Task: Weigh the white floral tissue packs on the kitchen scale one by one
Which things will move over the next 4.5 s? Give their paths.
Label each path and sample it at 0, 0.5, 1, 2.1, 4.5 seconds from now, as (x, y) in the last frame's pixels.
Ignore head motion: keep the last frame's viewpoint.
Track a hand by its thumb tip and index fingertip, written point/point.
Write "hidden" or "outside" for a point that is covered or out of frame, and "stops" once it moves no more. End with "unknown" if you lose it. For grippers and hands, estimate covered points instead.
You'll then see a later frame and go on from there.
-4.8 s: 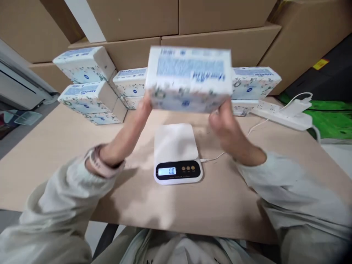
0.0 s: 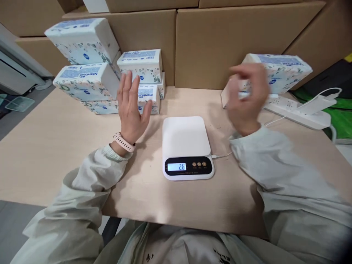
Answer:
white floral tissue pack: (281, 73) (271, 70) (206, 109) (189, 123) (130, 36)
left hand: (156, 99)/(145, 74) (245, 40)/(262, 66) (149, 130)/(172, 114) (139, 141)/(153, 125) (144, 47)/(119, 55)

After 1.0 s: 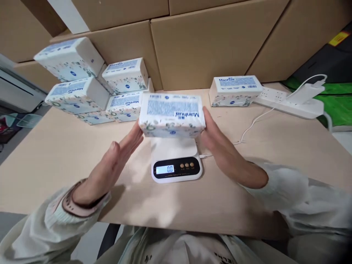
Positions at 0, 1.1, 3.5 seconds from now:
white floral tissue pack: (172, 114) (173, 126) (106, 54)
left hand: (117, 140)/(145, 122) (123, 149)/(136, 132) (124, 60)/(101, 71)

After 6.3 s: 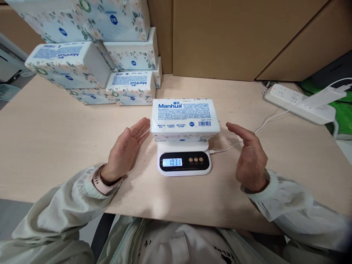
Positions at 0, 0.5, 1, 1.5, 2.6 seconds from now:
right hand: (246, 147)/(234, 128) (244, 146)/(231, 127) (242, 147)/(230, 129) (240, 146)/(228, 129) (228, 147)/(225, 132)

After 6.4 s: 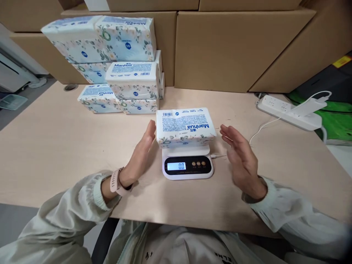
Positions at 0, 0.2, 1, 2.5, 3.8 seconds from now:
left hand: (152, 135)/(164, 116) (140, 128)/(154, 121) (144, 129)/(157, 125) (139, 129)/(153, 129) (132, 129)/(146, 134)
right hand: (224, 151)/(231, 127) (243, 147)/(240, 129) (241, 147)/(230, 133) (236, 148)/(226, 136) (234, 147)/(225, 134)

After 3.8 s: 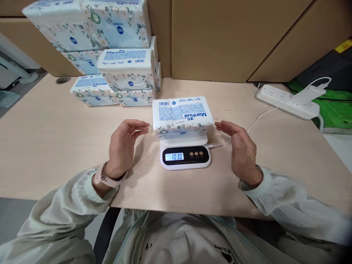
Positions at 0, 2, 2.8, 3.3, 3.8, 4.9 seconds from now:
white floral tissue pack: (127, 69) (134, 67) (187, 115) stops
left hand: (127, 119)/(142, 124) (82, 43)/(125, 45) unknown
right hand: (231, 135)/(222, 123) (165, 38)/(138, 60) (236, 133)/(230, 116) (235, 135)/(226, 119) unknown

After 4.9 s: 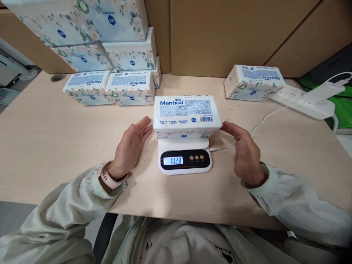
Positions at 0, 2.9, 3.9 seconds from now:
white floral tissue pack: (130, 87) (140, 97) (184, 118)
left hand: (135, 119)/(153, 118) (103, 87)/(124, 95) (137, 122)/(143, 101)
right hand: (235, 140)/(227, 123) (146, 75)/(151, 86) (223, 137)/(228, 110)

